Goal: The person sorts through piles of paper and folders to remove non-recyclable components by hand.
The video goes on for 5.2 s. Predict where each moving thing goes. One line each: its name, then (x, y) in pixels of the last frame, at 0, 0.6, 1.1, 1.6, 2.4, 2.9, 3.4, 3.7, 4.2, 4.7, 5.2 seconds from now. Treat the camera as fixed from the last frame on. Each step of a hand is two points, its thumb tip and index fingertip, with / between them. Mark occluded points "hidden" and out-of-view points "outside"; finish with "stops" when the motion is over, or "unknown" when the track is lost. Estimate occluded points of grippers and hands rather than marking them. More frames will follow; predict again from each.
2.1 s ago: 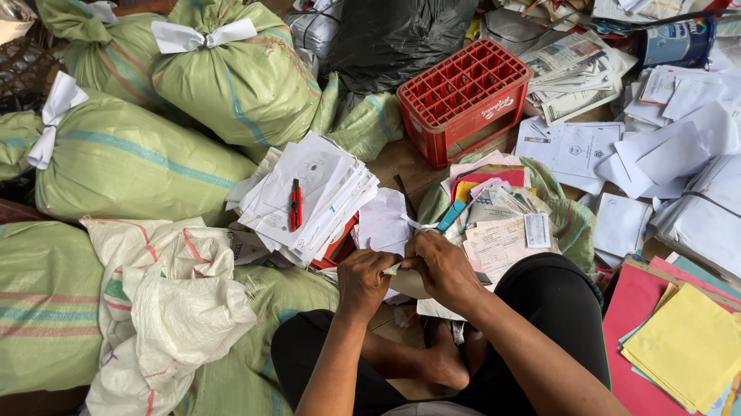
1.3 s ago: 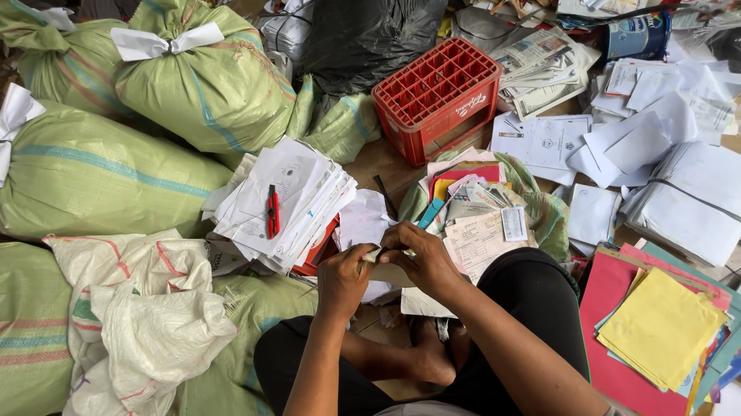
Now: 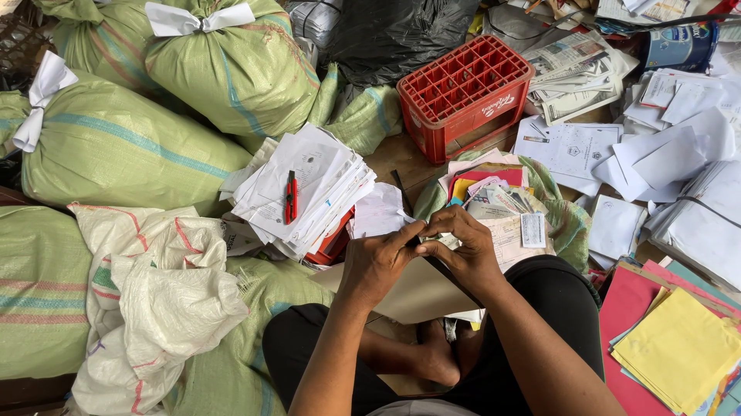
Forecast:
cream and pink folder cover: (415, 291) (414, 284) (414, 314) (409, 305) (407, 298) (410, 301) (406, 296) (405, 280) (422, 280) (365, 247) (357, 274)
black binding tape strip: (442, 268) (439, 259) (453, 276) (446, 264) (445, 236) (432, 225) (444, 269) (440, 266) (450, 283) hidden hidden
left hand: (416, 246)/(419, 222) (425, 247)/(417, 239) (421, 249)/(417, 242) (414, 236)/(414, 222) (415, 225)/(413, 220) (421, 228)/(417, 228) (422, 237)/(419, 229) (419, 242)/(414, 237) (423, 259)/(411, 245) (423, 317)/(421, 314) (432, 359)/(412, 319)
right hand: (419, 248)/(427, 234) (431, 239)/(435, 239) (441, 237)/(446, 237) (438, 234)/(445, 225) (426, 229)/(439, 207) (426, 230)/(429, 208) (438, 228)/(426, 203) (432, 240)/(431, 236) (422, 262)/(420, 249) (439, 299)/(429, 285) (433, 306)/(430, 301)

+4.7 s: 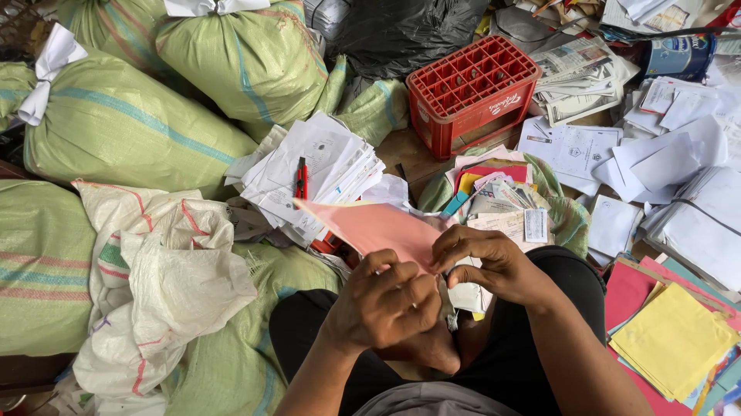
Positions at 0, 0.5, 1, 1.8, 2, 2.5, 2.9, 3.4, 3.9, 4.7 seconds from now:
cream and pink folder cover: (376, 231) (368, 258) (409, 288) (427, 308) (438, 290) (384, 259) (379, 275) (434, 314) (436, 322) (443, 317)
black binding tape strip: hidden hidden hidden hidden hidden hidden hidden hidden (490, 331) (468, 301)
left hand: (434, 299)/(433, 296) (444, 340)/(424, 302) (417, 283)/(421, 265) (422, 298)/(424, 294) (431, 302)/(428, 288) (444, 309)/(447, 299) (446, 314)/(450, 304) (433, 302)/(437, 286) (429, 291)/(452, 272) (443, 296)/(450, 260)
right hand: (448, 283)/(438, 270) (442, 291)/(439, 286) (444, 279)/(437, 268) (454, 310)/(455, 296) (455, 305)/(459, 292) (467, 312)/(467, 303) (472, 327)/(475, 316) (458, 303)/(472, 297) (450, 309)/(461, 286) (448, 286)/(460, 280)

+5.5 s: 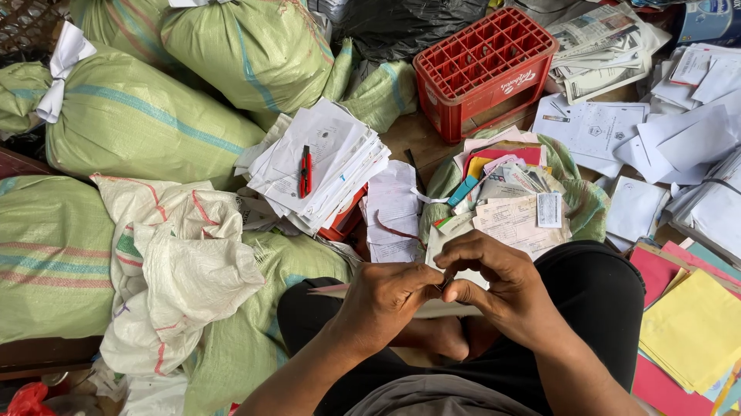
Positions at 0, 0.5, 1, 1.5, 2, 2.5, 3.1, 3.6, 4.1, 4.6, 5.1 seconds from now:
cream and pink folder cover: (433, 307) (353, 319) (432, 336) (429, 326) (422, 324) (411, 330) (411, 333) (412, 327) (416, 326) (413, 323) (419, 298)
black binding tape strip: (447, 282) (456, 293) (461, 294) (452, 277) hidden hidden hidden (429, 297) (438, 294) (441, 287) (432, 281)
left hand: (437, 283)/(436, 276) (459, 311)/(439, 292) (446, 293)/(438, 289) (444, 284)/(434, 282) (437, 279)/(425, 297) (433, 287)/(422, 293) (440, 300)/(432, 306) (439, 285)/(428, 288) (438, 281)/(430, 284) (432, 282)/(430, 288) (428, 262)/(428, 264)
right hand: (444, 291)/(445, 268) (460, 278)/(470, 281) (468, 272)/(475, 277) (459, 276)/(462, 267) (455, 280)/(451, 267) (441, 303)/(434, 292) (440, 315)/(441, 300) (444, 301)/(440, 294) (443, 292)/(447, 299) (445, 283)/(448, 281) (447, 284)/(434, 276)

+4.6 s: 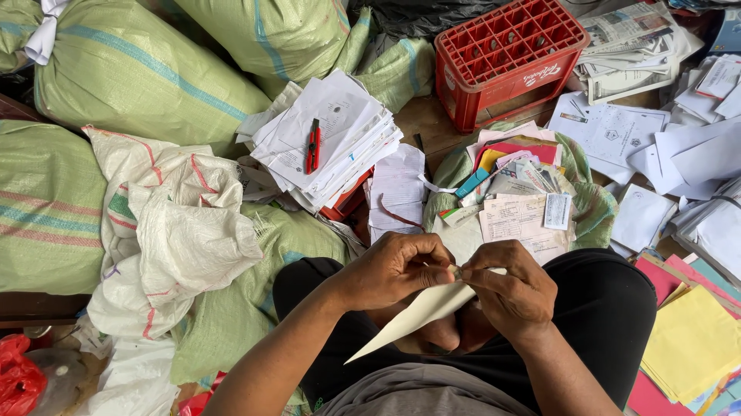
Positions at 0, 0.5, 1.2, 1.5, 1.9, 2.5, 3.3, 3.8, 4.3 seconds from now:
cream and pink folder cover: (426, 309) (433, 285) (416, 311) (419, 307) (419, 307) (424, 303) (467, 321) (467, 327) (442, 322)
black binding tape strip: (459, 275) (449, 268) (458, 304) (461, 308) (459, 302) (456, 286) (492, 293) (488, 304) (471, 314)
left hand: (450, 270)/(445, 275) (446, 249)/(445, 251) (438, 249)/(439, 247) (434, 243)/(437, 239) (421, 217)/(423, 213) (400, 194)/(405, 191) (464, 287)/(455, 269) (454, 275)/(437, 259) (423, 273)/(403, 255)
right hand: (462, 271)/(469, 270) (464, 273)/(453, 264) (464, 312)/(471, 311) (472, 322)/(478, 320) (474, 320)/(479, 320) (467, 305)/(480, 309) (503, 282)/(518, 295) (506, 308)/(519, 311) (503, 348)/(503, 335)

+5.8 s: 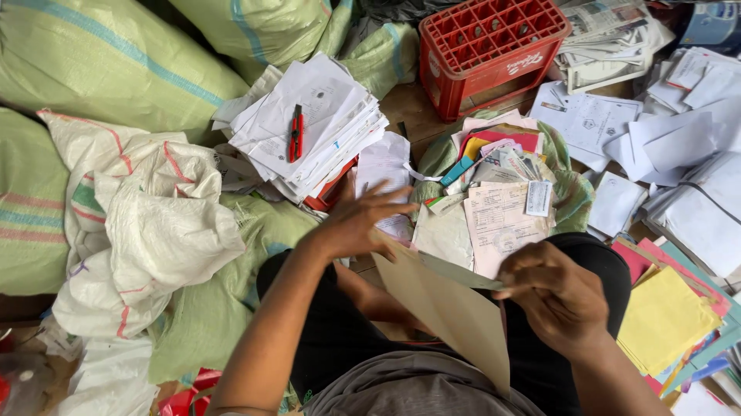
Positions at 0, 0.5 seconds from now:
black binding tape strip: (463, 274) (502, 264)
left hand: (391, 252)/(415, 213) (425, 250)/(434, 244)
right hand: (502, 281)/(516, 279) (567, 266)/(568, 265)

